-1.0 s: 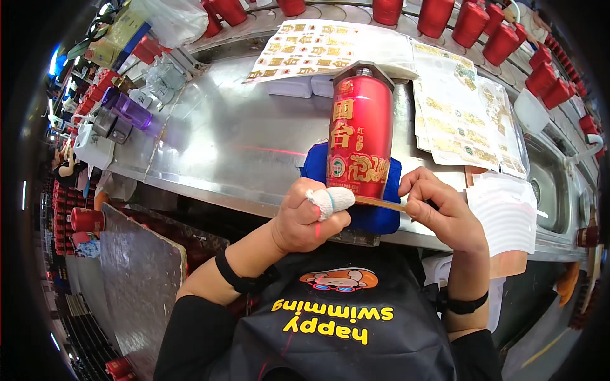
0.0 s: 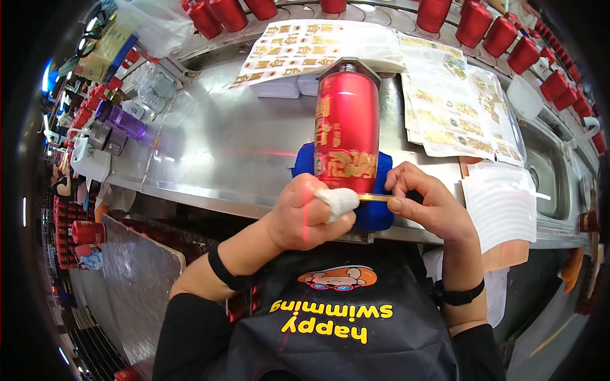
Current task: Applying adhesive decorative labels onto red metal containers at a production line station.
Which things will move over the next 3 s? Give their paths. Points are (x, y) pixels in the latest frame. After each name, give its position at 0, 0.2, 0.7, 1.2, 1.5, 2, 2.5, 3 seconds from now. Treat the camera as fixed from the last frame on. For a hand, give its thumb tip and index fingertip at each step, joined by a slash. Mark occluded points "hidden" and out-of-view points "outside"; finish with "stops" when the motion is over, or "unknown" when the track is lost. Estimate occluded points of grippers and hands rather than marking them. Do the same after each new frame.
white wiping cloth: (338, 201) (337, 201) (332, 198) (333, 198) (346, 202) (361, 200) (358, 200) (363, 201)
left hand: (335, 215)/(346, 219) (335, 214)/(345, 217) (333, 215)/(344, 216) (333, 214)/(342, 216) (337, 215)/(346, 219) (345, 217)/(358, 221) (341, 215)/(357, 217) (351, 212)/(361, 217)

